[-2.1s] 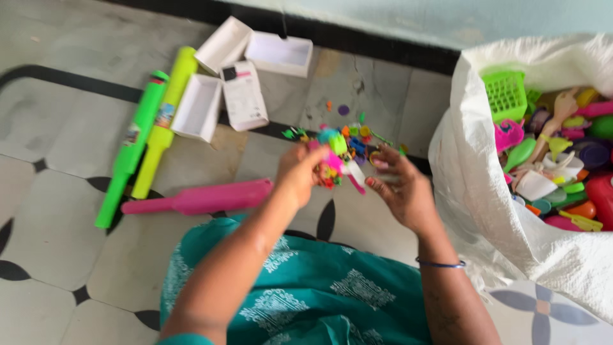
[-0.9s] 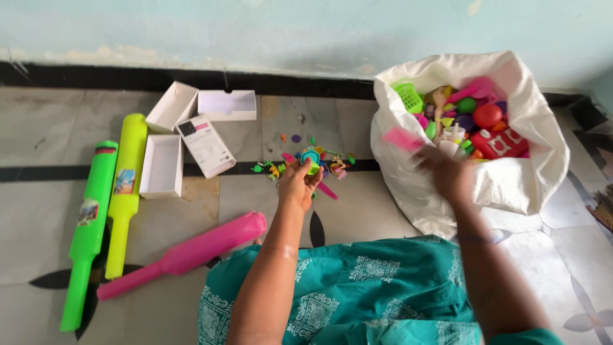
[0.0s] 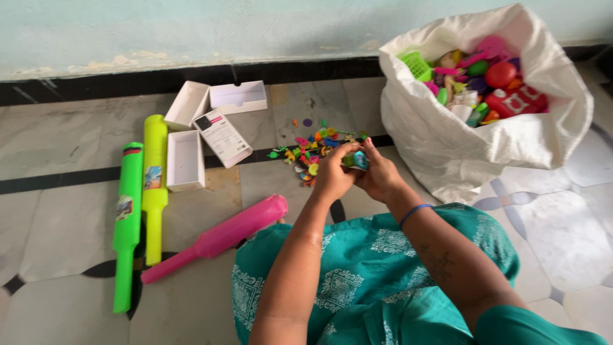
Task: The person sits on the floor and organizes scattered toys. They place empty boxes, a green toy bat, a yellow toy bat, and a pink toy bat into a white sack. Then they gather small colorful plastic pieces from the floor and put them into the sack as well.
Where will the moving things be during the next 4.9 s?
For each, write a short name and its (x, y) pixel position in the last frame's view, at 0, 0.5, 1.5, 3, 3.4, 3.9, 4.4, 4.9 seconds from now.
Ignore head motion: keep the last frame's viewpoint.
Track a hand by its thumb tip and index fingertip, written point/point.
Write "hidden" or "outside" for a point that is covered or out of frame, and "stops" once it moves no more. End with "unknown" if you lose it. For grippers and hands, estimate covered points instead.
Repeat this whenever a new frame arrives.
white printed LG phone box: (222, 137) (222, 137) (222, 137) (350, 65) (488, 82) (463, 101) stops
small teal and green toy pieces: (357, 160) (488, 99) hidden (476, 114) stops
left hand: (359, 167)/(357, 145) (366, 192)/(359, 161) (295, 168)/(280, 158) (332, 91)/(334, 91) (482, 91)/(502, 64) (329, 96)/(319, 87) (271, 138)/(264, 125) (253, 129)/(240, 114)
right hand: (368, 141)/(351, 148) (467, 110)/(462, 100) (364, 185)/(360, 171) (442, 140)/(451, 117) (487, 154)/(492, 144) (500, 155)/(514, 130) (381, 160)/(377, 148) (381, 171)/(376, 159)

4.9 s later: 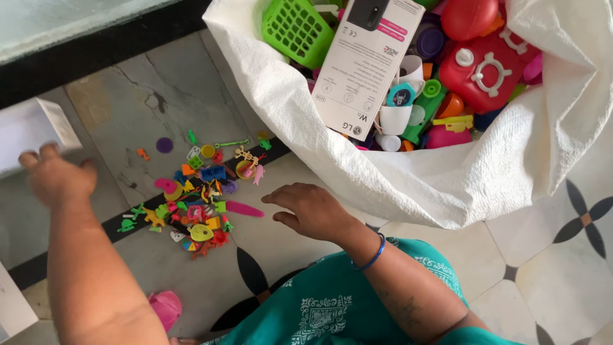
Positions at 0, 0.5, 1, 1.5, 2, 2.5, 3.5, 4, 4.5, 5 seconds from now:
shallow white box tray with lavender interior: (34, 134) (11, 113) (449, 118) (393, 138) stops
deep white open box: (11, 307) (11, 307) (11, 307) (11, 307) (11, 307) (11, 307) (14, 278) outside (119, 240) (282, 169)
large white sack: (417, 101) (417, 101) (417, 101) (428, 75) (425, 65) (400, 64) stops
left hand: (91, 165)/(53, 153) (70, 159)/(51, 152) (381, 142)/(383, 114) (311, 56)/(303, 40) (337, 107)/(319, 97) (202, 186)/(161, 184) (88, 265)/(71, 272) (67, 280)/(35, 282) (163, 317)/(150, 324) (287, 333)/outside
right hand: (275, 224)/(264, 205) (274, 240)/(260, 218) (525, 221)/(530, 198) (582, 43)/(571, 30) (582, 56)/outside (474, 163)/(562, 124) (277, 203)/(271, 184) (276, 212)/(268, 193) (284, 212)/(278, 193) (288, 215)/(282, 199)

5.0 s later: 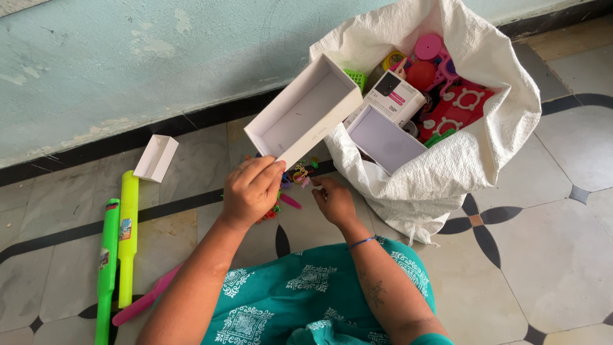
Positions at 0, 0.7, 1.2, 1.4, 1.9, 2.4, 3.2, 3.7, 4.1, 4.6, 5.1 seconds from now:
deep white open box: (304, 111) (372, 81) (426, 85) stops
white open box with notch: (156, 158) (156, 158) (156, 158) (156, 158) (156, 158) (166, 168) (229, 214) (238, 176) (370, 102) (425, 105) (425, 105)
large white sack: (426, 115) (426, 115) (426, 115) (426, 115) (426, 115) (426, 115) (426, 115) (426, 115) (426, 115) (410, 119) (429, 140)
left hand: (282, 168)/(281, 165) (332, 129)/(350, 112) (273, 167)/(267, 151) (209, 203)/(196, 194) (182, 199)/(169, 187) (181, 195)/(175, 194) (230, 234)/(229, 236) (253, 208)/(242, 207) (344, 131)/(334, 120) (331, 119)/(300, 97) (361, 110)/(363, 107)
right hand: (315, 192)/(314, 180) (307, 205)/(303, 198) (312, 204)/(310, 195) (311, 204)/(309, 195) (332, 199)/(334, 193) (334, 197)/(336, 193) (320, 183)/(318, 166) (357, 185)/(365, 157) (404, 190)/(418, 155) (453, 192)/(462, 180) (526, 127)/(552, 105)

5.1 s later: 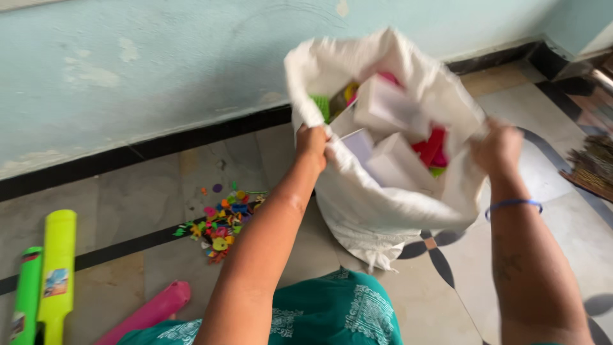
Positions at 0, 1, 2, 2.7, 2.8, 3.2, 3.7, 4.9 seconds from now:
green toy bat: (26, 302) (26, 302) (58, 314) (162, 105) (230, 92) (463, 141) (377, 125) (345, 122)
large white sack: (385, 149) (388, 123) stops
left hand: (322, 126)/(324, 122) (237, 192)/(223, 190) (89, 340)/outside (236, 168)/(243, 155) (297, 157)/(303, 145) (356, 162)/(336, 135) (348, 176)/(335, 139) (202, 209)/(175, 206)
right hand: (468, 137)/(486, 117) (347, 195)/(359, 163) (320, 210)/(317, 196) (277, 224)/(286, 184) (312, 216)/(325, 178) (492, 228)/(511, 190) (386, 170)/(391, 145) (312, 215)/(307, 202)

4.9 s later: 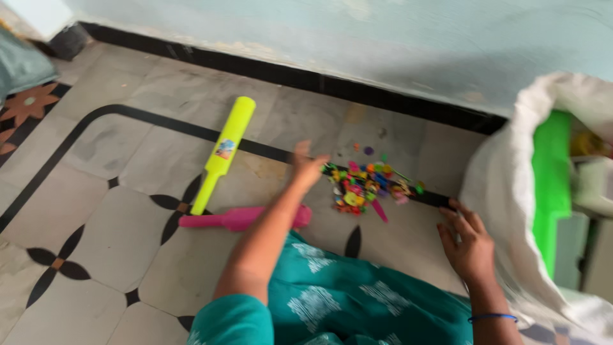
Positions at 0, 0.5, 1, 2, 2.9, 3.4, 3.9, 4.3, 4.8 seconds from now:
yellow toy bat: (225, 151) (218, 139) (325, 100) (603, 181) (573, 166) (562, 157) (558, 156) (569, 157) (521, 156)
left hand: (330, 155)/(310, 138) (217, 188)/(204, 181) (315, 151)/(326, 147) (514, 197)/(518, 159) (506, 209)/(502, 162) (509, 214)/(502, 166) (502, 214)/(506, 166) (511, 213)/(507, 166) (507, 221)/(515, 175)
right hand: (441, 228)/(444, 214) (428, 223)/(428, 216) (421, 194)/(424, 181) (592, 267)/outside (557, 223)/(581, 203) (541, 214)/(568, 192) (532, 219)/(563, 192) (551, 217)/(588, 196) (510, 213)/(531, 193)

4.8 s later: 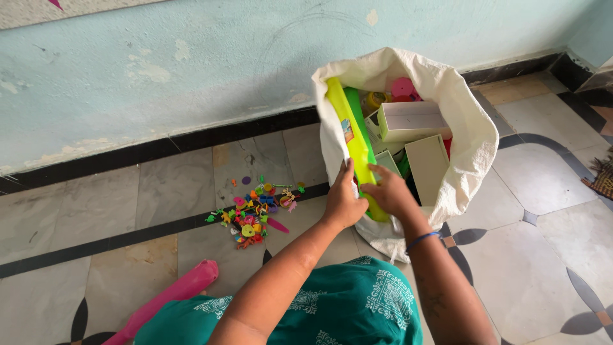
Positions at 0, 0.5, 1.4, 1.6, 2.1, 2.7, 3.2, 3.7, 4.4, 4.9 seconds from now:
yellow toy bat: (352, 139) (350, 143) (342, 132) stops
pink toy bat: (163, 302) (163, 302) (163, 302) (160, 298) (158, 291) (158, 175) (336, 190) (388, 151) (363, 120) (363, 120)
large white sack: (405, 151) (405, 151) (405, 151) (405, 151) (405, 151) (405, 151) (405, 151) (405, 151) (376, 151) (393, 157)
left hand: (362, 197)/(348, 159) (362, 188)/(349, 158) (213, 255)/(198, 240) (219, 266)/(211, 245) (217, 270)/(213, 247) (143, 196)/(85, 179) (239, 149)/(237, 123) (333, 180)/(327, 149) (332, 160)/(329, 134) (338, 136)/(335, 110)
right hand: (362, 189)/(368, 165) (372, 207)/(384, 188) (285, 225)/(282, 214) (300, 226)/(300, 219) (299, 223)/(298, 217) (272, 225)/(282, 188) (433, 235)/(447, 208) (410, 208)/(419, 190) (423, 144)/(432, 126) (483, 140)/(499, 107)

